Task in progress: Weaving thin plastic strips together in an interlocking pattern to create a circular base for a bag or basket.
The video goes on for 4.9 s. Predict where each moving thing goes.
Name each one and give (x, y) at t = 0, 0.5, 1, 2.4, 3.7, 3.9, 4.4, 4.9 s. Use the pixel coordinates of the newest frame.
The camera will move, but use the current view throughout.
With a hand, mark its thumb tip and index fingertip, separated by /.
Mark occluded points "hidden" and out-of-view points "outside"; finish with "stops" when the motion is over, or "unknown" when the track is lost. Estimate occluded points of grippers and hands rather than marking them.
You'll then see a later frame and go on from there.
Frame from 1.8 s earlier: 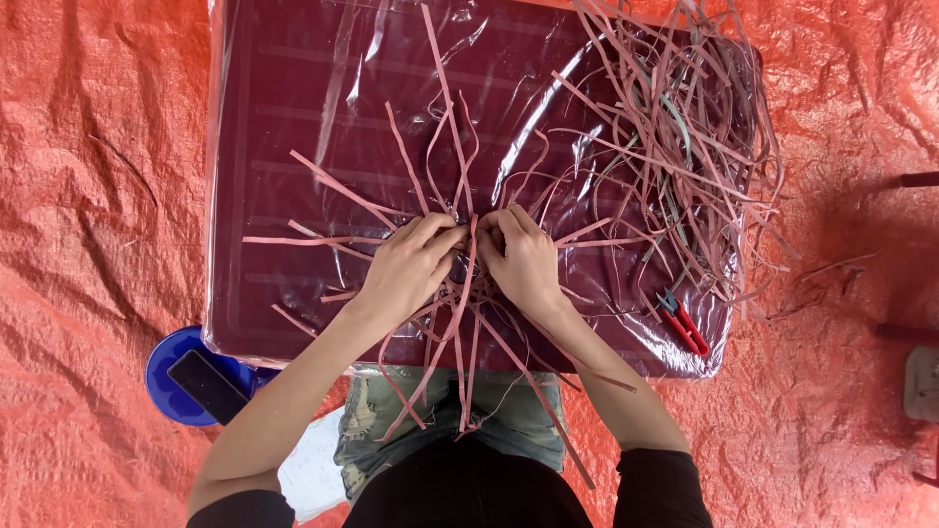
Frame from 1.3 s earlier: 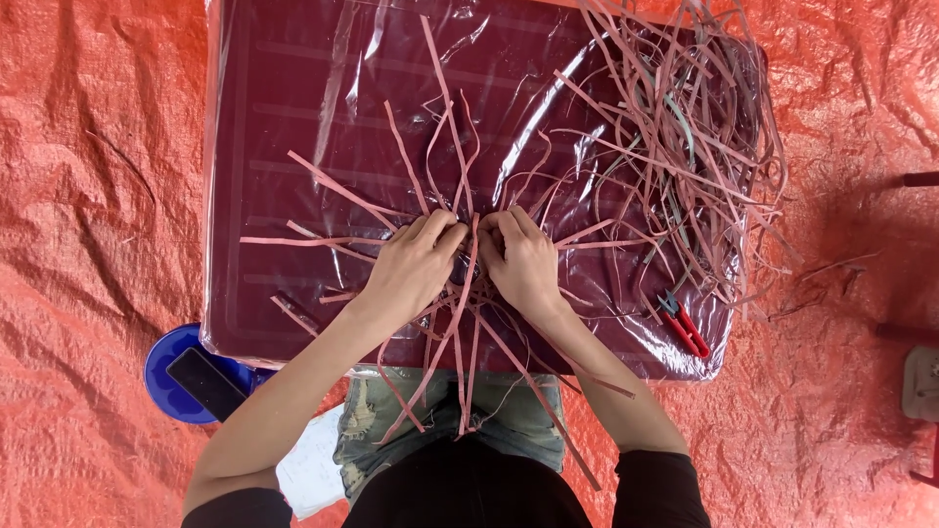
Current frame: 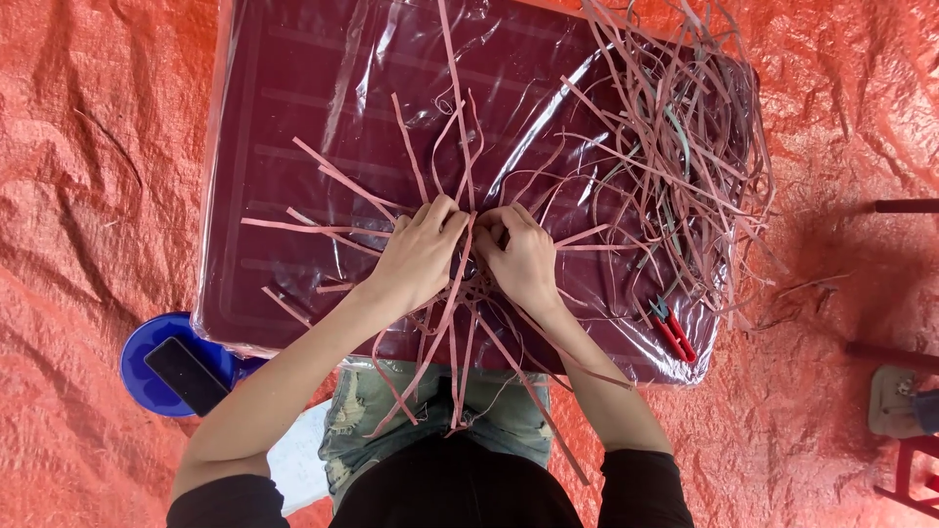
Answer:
left hand: (439, 255)/(463, 228) (451, 251)/(456, 246) (453, 249)/(461, 235) (456, 252)/(451, 233) (454, 229)/(450, 226) (451, 231)/(454, 209) (452, 224)/(461, 219) (397, 248)/(409, 233)
right hand: (479, 232)/(480, 227) (481, 230)/(482, 222) (480, 233)/(479, 222) (478, 221)/(464, 213) (475, 217)/(471, 208) (475, 226)/(476, 219) stops

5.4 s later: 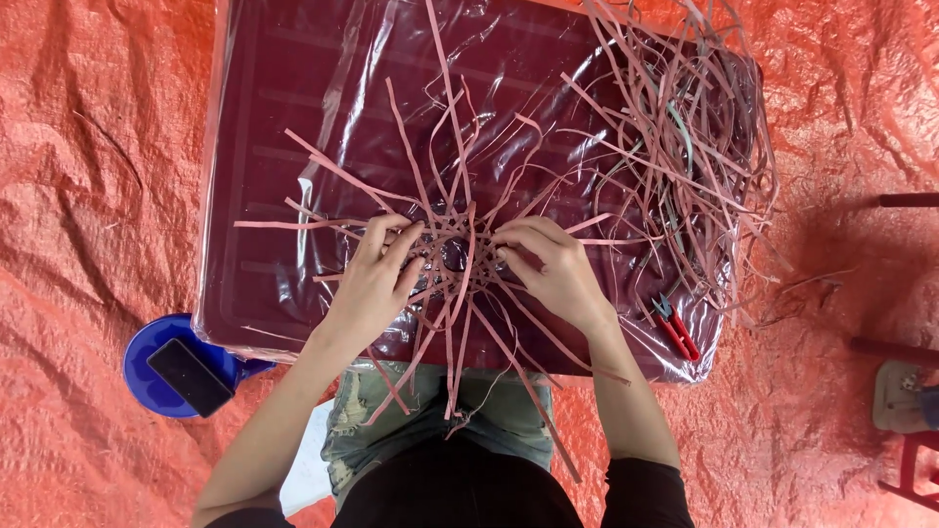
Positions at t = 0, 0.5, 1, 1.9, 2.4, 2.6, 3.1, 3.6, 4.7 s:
left hand: (418, 259)/(420, 233) (432, 272)/(425, 228) (439, 267)/(438, 226) (437, 260)/(428, 234) (436, 264)/(436, 218) (435, 269)/(438, 219) (432, 272)/(434, 226) (429, 269)/(434, 206) (448, 282)/(447, 199)
right hand: (501, 248)/(491, 240) (491, 263)/(487, 236) (492, 261)/(488, 235) (493, 258)/(493, 237) (498, 251)/(492, 236) (486, 233)/(483, 226) (474, 202)/(469, 205) (472, 207)/(478, 211) (480, 213)/(485, 207)

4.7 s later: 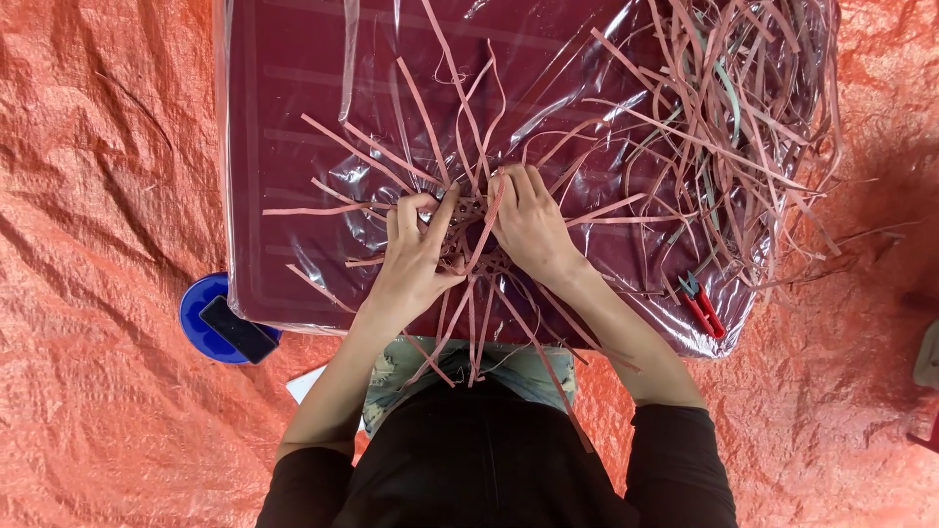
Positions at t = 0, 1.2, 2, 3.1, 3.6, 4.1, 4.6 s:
pink woven circular base with radiating strips: (475, 235) (484, 242) (480, 239) (485, 242) (483, 239) (483, 216) (498, 175)
left hand: (460, 271)/(457, 190) (459, 267)/(457, 193) (458, 264)/(463, 204) (461, 272)/(455, 204) (432, 262)/(420, 202) (345, 320)/(327, 297) (318, 255)/(358, 243)
right hand: (493, 201)/(497, 196) (497, 193)/(502, 203) (495, 198)/(497, 206) (517, 196)/(514, 196) (496, 194)/(507, 175) (515, 161)/(511, 162) (541, 104)/(544, 111)

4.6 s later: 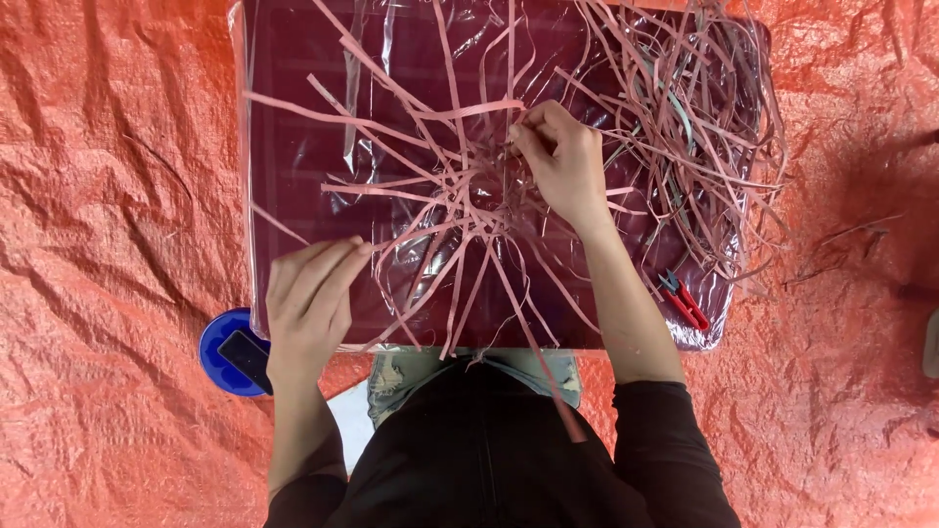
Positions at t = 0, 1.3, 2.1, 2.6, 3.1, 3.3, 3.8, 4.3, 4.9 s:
pink woven circular base with radiating strips: (484, 191) (481, 203) (472, 212) (467, 205) stops
left hand: (339, 260)/(371, 247) (458, 267)/(456, 213) (395, 259)/(408, 220) (293, 245)/(293, 228) (441, 266)/(457, 260) (445, 259)/(458, 252) (447, 263)/(456, 236) (441, 271)/(473, 240) (439, 266)/(472, 234)
right hand: (514, 129)/(518, 135) (513, 148)/(513, 153) (554, 170)/(546, 158) (584, 201)/(578, 191) (576, 257)/(571, 250) (568, 281)/(563, 274) (522, 316)/(509, 309) (510, 320)/(510, 314) (507, 321)/(516, 320)

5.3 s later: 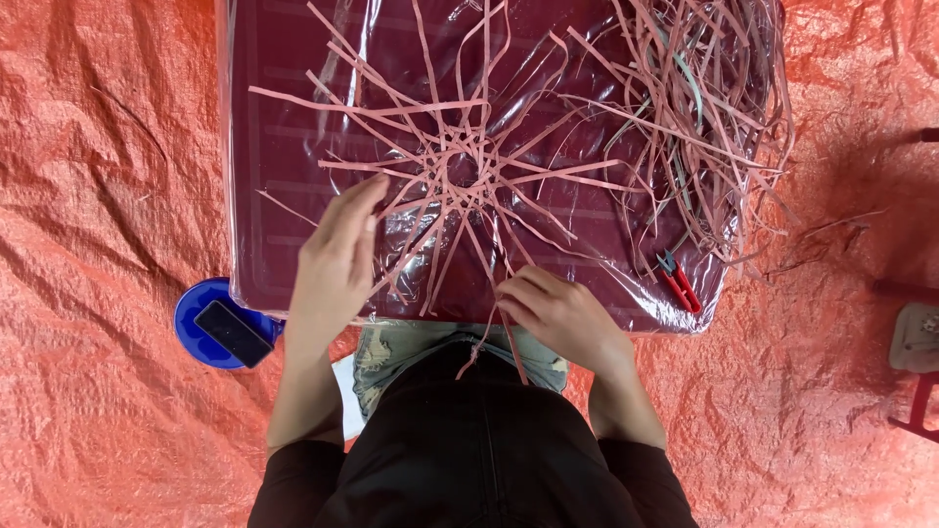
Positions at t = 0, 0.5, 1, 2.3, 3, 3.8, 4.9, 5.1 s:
left hand: (367, 222)/(386, 185) (307, 203)/(322, 177) (306, 200)/(314, 165) (329, 166)/(316, 139) (343, 171)/(315, 130) (332, 171)/(312, 135) (340, 176)/(317, 143) (342, 175)/(322, 154)
right hand: (501, 300)/(501, 299) (524, 255)/(520, 245) (499, 255)/(493, 239) (472, 239)/(459, 207) (567, 227)/(561, 221) (585, 271)/(586, 266) (583, 258)/(579, 257) (582, 253)/(579, 251)

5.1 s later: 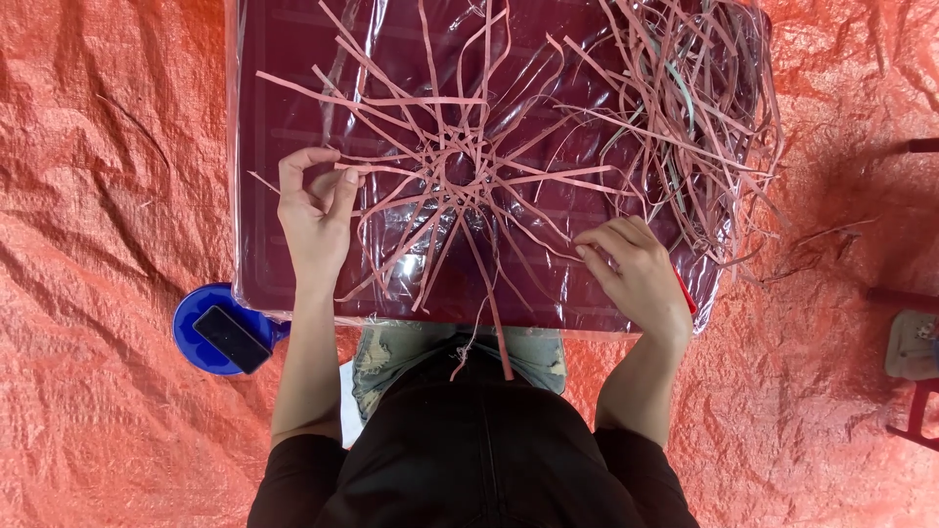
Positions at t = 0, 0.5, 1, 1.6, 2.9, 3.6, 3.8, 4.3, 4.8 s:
left hand: (348, 171)/(329, 151) (349, 166)/(350, 159) (337, 162)/(343, 159) (340, 163)/(339, 152) (388, 212)/(406, 191) (362, 192)/(341, 147) (360, 192)/(333, 146) (344, 189)/(322, 142) (339, 192)/(307, 149)
right hand: (580, 250)/(578, 248) (512, 262)/(510, 262) (512, 290)/(510, 288) (522, 299)/(502, 307) (466, 247)/(449, 207) stops

